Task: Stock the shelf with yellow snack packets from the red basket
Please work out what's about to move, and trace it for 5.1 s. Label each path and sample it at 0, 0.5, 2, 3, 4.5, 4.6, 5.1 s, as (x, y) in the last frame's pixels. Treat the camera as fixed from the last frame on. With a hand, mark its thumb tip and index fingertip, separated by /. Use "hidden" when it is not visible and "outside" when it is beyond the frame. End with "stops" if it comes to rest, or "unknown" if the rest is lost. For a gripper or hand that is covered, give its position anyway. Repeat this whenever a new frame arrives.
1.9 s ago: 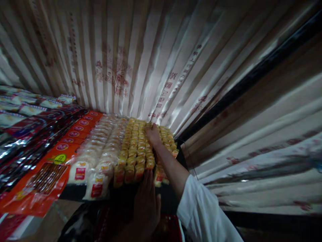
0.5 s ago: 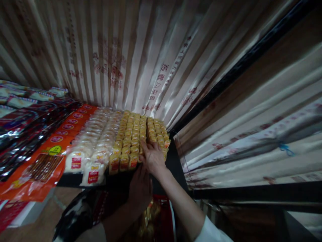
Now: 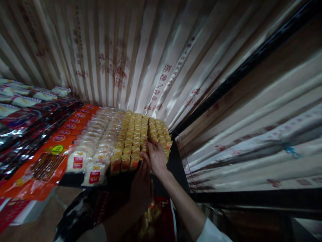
right hand: (143, 151)/(145, 143) (142, 151)/(145, 143) (146, 135)/(146, 136) (147, 134)/(145, 131) (143, 151)/(148, 146) (144, 152)/(147, 145) (157, 151)/(157, 148)

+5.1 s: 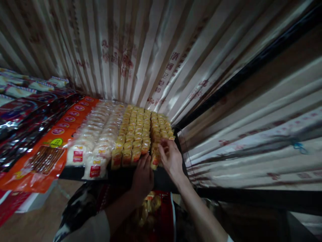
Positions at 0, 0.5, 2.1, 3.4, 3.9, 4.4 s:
left hand: (149, 168)/(152, 156) (150, 167)/(150, 157) (157, 170)/(158, 160) (156, 172)/(158, 158) (153, 170)/(154, 158) (151, 170)/(154, 158)
right hand: (159, 146)/(159, 142) (155, 166)/(156, 164) (158, 162)/(153, 159) (164, 155)/(159, 150) (164, 150)/(156, 144) (165, 146)/(157, 141)

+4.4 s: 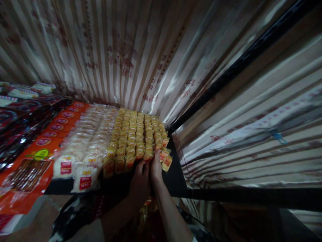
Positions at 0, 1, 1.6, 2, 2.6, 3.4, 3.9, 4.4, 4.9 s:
right hand: (159, 149)/(151, 144) (158, 142)/(149, 137) (156, 138)/(150, 135) (157, 135)/(148, 135) (153, 130)/(147, 131) (153, 127)/(146, 127) (154, 124)/(147, 123) (152, 121)/(145, 122) (151, 122)/(144, 123)

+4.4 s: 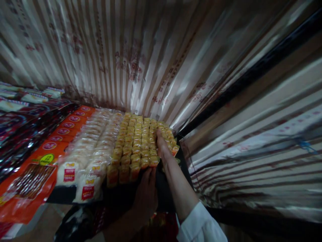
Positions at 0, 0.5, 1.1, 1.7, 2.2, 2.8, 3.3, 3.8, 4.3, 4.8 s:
yellow snack packet: hidden hidden hidden hidden hidden (168, 167) (168, 163) stops
left hand: (151, 187)/(154, 169) (152, 187)/(154, 169) (152, 188)/(154, 169) (152, 188)/(157, 170) (152, 187)/(156, 169) (151, 185)/(156, 169) (153, 187)/(160, 174) (160, 185)/(164, 169) (171, 189)/(169, 171) (170, 186)/(168, 171)
right hand: (159, 127)/(151, 128) (158, 128)/(150, 129) (156, 126)/(148, 128) (156, 125)/(148, 127) (159, 124)/(160, 120) (175, 171)/(182, 165) (167, 165)/(171, 162) (166, 163)/(169, 158) (169, 163)/(168, 158) (170, 161)/(171, 154)

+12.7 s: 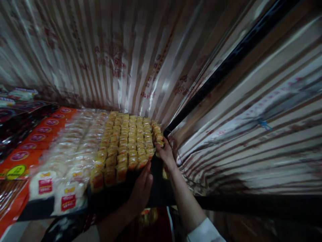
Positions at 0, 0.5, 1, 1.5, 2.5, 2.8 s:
right hand: (155, 142)/(159, 135) (154, 140)/(158, 132) (156, 137)/(154, 131) (169, 127)/(156, 125) (155, 147)/(156, 142) (154, 148)/(157, 139)

